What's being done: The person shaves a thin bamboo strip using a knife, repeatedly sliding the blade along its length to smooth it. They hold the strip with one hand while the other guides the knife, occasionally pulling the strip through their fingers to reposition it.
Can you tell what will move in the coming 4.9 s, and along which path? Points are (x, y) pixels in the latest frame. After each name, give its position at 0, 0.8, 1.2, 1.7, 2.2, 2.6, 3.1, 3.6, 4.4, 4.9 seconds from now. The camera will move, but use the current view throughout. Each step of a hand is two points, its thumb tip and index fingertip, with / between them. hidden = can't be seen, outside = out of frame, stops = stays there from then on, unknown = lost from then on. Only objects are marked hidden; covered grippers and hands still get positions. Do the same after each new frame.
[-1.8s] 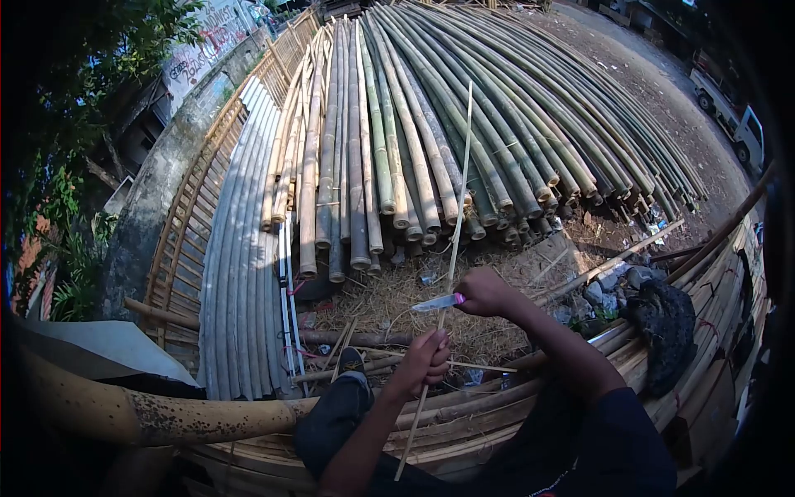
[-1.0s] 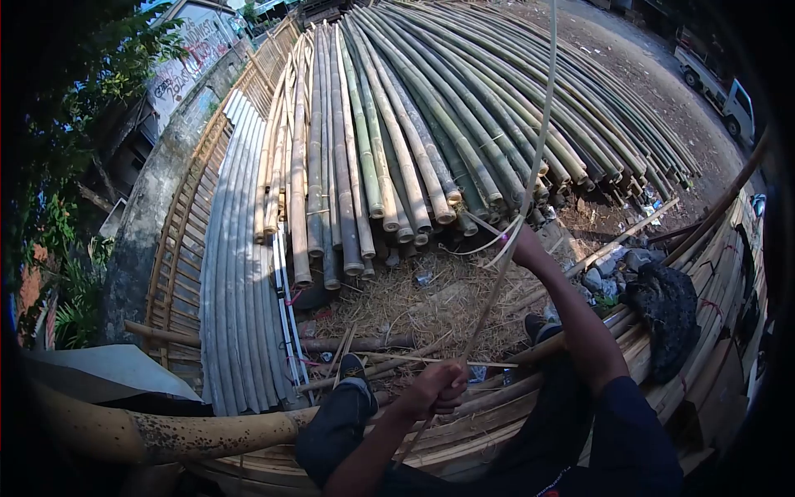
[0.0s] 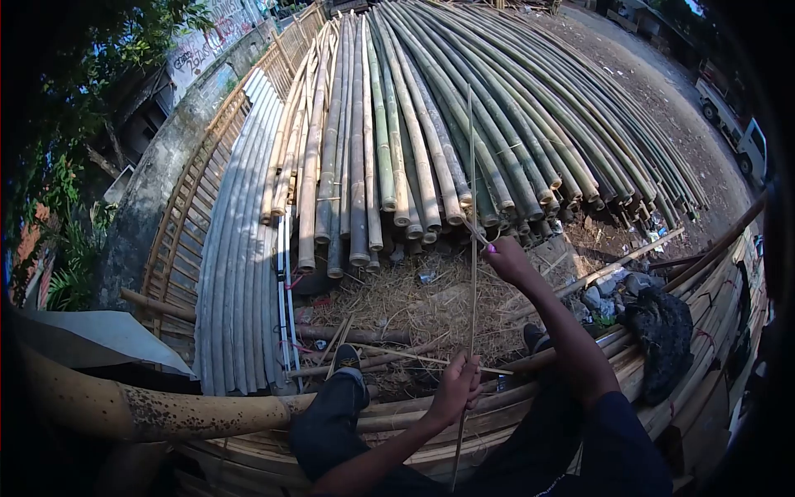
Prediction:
thin bamboo strip: (473, 283) (435, 257) (452, 260) (470, 289) (475, 335) (466, 372) (468, 392) (410, 414) (334, 404) (327, 402)
knife with pink handle: (483, 242) (440, 294) (450, 285) (467, 262) (493, 237) (489, 241) (503, 234) (568, 231) (474, 325) (424, 381)
left hand: (471, 352)/(472, 365) (435, 317)/(444, 331) (447, 325)/(447, 345) (460, 340)/(456, 357) (440, 432)/(436, 446) (422, 489)/outside outside outside (352, 489)/outside (356, 478)/(364, 490)
right hand: (483, 249)/(494, 253) (436, 299)/(445, 292) (456, 287)/(465, 286) (485, 262)/(491, 264) (508, 241)/(513, 243) (502, 245)/(509, 247) (519, 240)/(524, 242) (565, 231)/(568, 237) (473, 354)/(462, 364) (431, 404)/(420, 398)

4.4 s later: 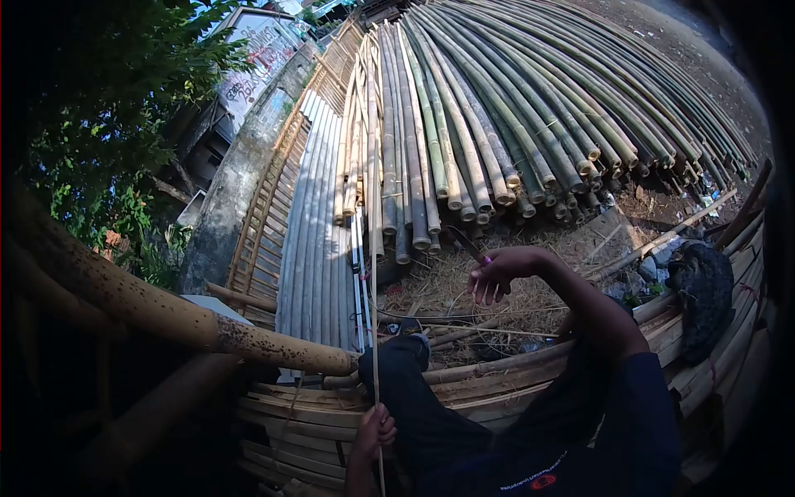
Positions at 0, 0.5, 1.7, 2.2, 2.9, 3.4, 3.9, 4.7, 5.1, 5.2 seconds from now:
thin bamboo strip: (374, 323) (369, 322) (424, 300) (437, 306) (427, 306) (465, 324) (447, 306) (419, 297) (423, 271) (433, 279)
knife with pink handle: (476, 253) (448, 310) (446, 285) (445, 277) (435, 299) (479, 213) (454, 280) (469, 248) (433, 321) (450, 257)
left hand: (381, 402)/(383, 416) (385, 392)/(391, 405) (417, 374)/(424, 395) (430, 390)/(435, 413) (424, 385)/(425, 408) (448, 408)/(449, 429) (437, 391)/(440, 412) (419, 379)/(422, 401) (428, 352)/(435, 374) (433, 357)/(438, 380)
right hand: (475, 276)/(472, 288) (451, 328)/(448, 328) (448, 291)/(459, 287) (461, 272)/(467, 270) (449, 304)/(454, 298) (487, 222)/(492, 223) (470, 277)/(477, 276) (476, 253)/(486, 250) (449, 308)/(453, 304) (463, 262)/(468, 262)

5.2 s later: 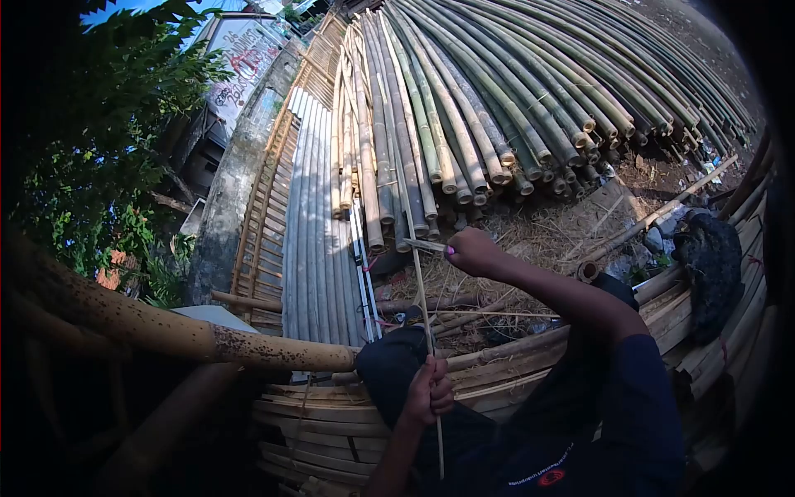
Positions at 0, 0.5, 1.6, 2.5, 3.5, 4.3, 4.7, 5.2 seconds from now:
thin bamboo strip: (419, 273) (408, 252) (425, 253) (453, 238) (457, 237) (445, 227) (416, 218) (481, 230)
knife with pink handle: (437, 247) (425, 325) (454, 211) (465, 198) (466, 197) (456, 210) (430, 295) (490, 175)
left hand: (425, 353)/(431, 377) (422, 335)/(428, 354) (429, 330)/(432, 346) (445, 345)/(459, 347) (453, 359)/(470, 356) (450, 332)/(465, 331) (432, 312)/(444, 322) (459, 367)/(469, 379)
right hand: (451, 251)/(457, 251) (442, 315)/(443, 308) (460, 219)/(467, 221) (451, 211)/(453, 223) (458, 216)/(452, 216) (447, 225)/(451, 229) (444, 291)/(451, 284) (472, 181)/(482, 193)

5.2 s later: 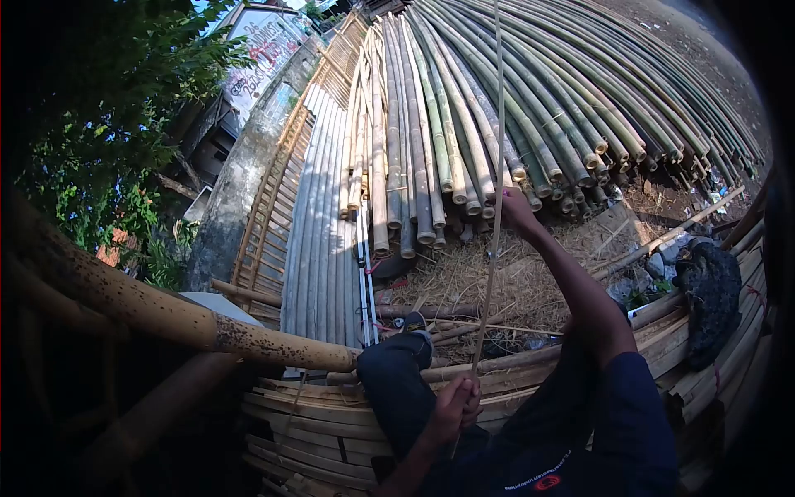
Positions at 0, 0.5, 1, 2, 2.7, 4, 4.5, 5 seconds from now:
thin bamboo strip: (496, 242) (467, 215) (463, 178) (468, 187) (494, 199) (495, 208) (451, 202) (455, 218)
knife with pink handle: (506, 189) (484, 193) (479, 205) (509, 175) (503, 182) (532, 167) (451, 256) (455, 255)
left hand: (464, 375)/(472, 387) (459, 306)/(479, 315) (459, 243)/(462, 260) (470, 256)/(473, 271) (477, 265)/(472, 284) (476, 278)/(478, 293) (451, 262)/(453, 275) (454, 266)/(456, 276)
right hand: (488, 193)/(497, 206) (462, 223)/(483, 221) (477, 215)/(486, 215) (493, 194)/(507, 206) (498, 176)/(488, 191) (521, 174)/(530, 183) (459, 254)/(468, 252) (463, 246)/(473, 247)

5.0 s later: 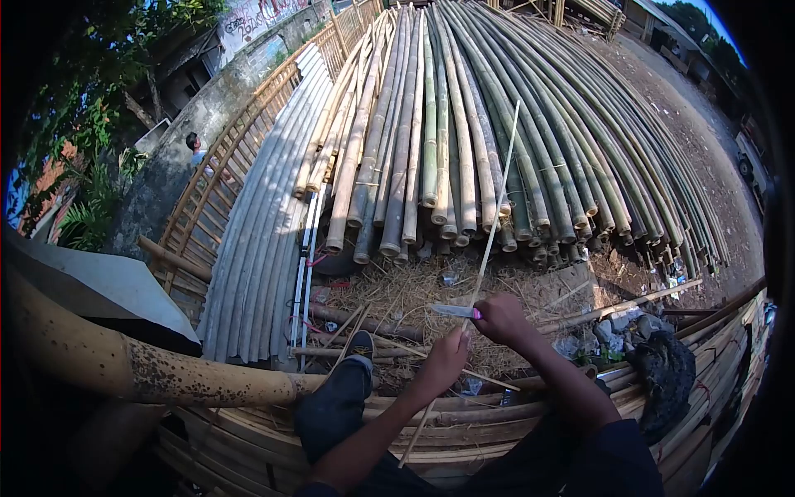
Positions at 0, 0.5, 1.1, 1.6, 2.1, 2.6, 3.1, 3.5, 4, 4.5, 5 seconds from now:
thin bamboo strip: (482, 271) (473, 259) (610, 274) (517, 249) (517, 257) (491, 258) (514, 246) (530, 259) (556, 253) (503, 237) (513, 269)
knife with pink handle: (463, 312) (460, 311) (575, 241) (529, 258) (523, 265) (483, 275) (517, 260) (558, 234) (594, 232) (494, 289) (514, 266)
left hand: (469, 332)/(463, 341) (462, 329)/(461, 338) (507, 364)/(498, 376) (490, 330)/(493, 343) (489, 333)/(489, 345) (477, 344)/(472, 346) (478, 335)/(475, 345) (481, 349)/(473, 354) (489, 345)/(483, 353) (479, 321)/(477, 335) (480, 345)/(474, 355)
right hand: (478, 305)/(487, 307) (471, 315)/(481, 315) (565, 245)/(571, 254) (512, 272)/(506, 278) (527, 273)/(534, 281) (506, 274)/(511, 280) (524, 268)/(532, 272) (557, 242)/(559, 252) (570, 236)/(558, 237) (496, 294)/(505, 300) (520, 275)/(526, 280)

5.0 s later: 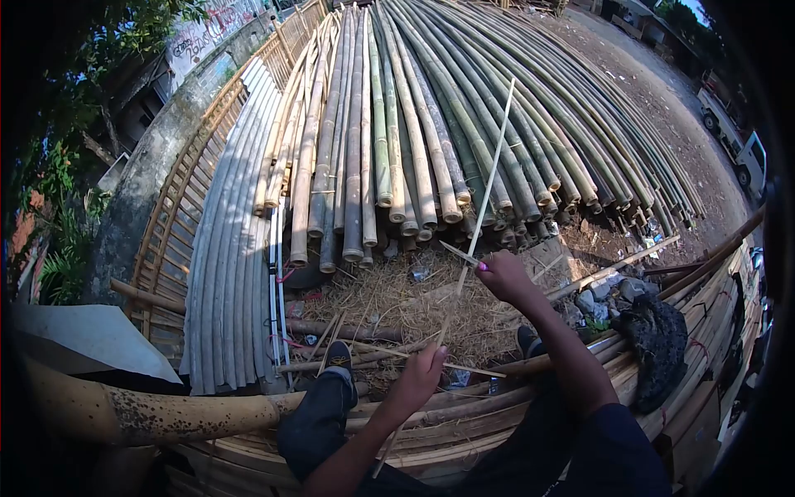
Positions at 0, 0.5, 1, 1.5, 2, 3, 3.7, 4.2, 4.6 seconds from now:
thin bamboo strip: (467, 263) (479, 267) (456, 256) (455, 273) (459, 257) (448, 260) (439, 257) (448, 261) (442, 256)
knife with pink handle: (470, 260) (506, 236) (455, 265) (450, 288) (494, 233) (441, 306) (467, 263) (452, 283) (436, 321)
left hand: (443, 346)/(439, 356) (448, 345)/(446, 365) (434, 326)/(434, 349) (436, 340)/(433, 365) (439, 334)/(439, 360) (435, 328)/(439, 349) (423, 329)/(429, 350) (440, 338)/(446, 357) (434, 333)/(439, 352)
right hand: (477, 268)/(485, 272) (499, 237)/(508, 250) (449, 280)/(449, 298) (459, 286)/(468, 286) (483, 245)/(483, 264) (454, 301)/(462, 300) (465, 271)/(474, 280) (460, 282)/(468, 284) (448, 312)/(459, 310)

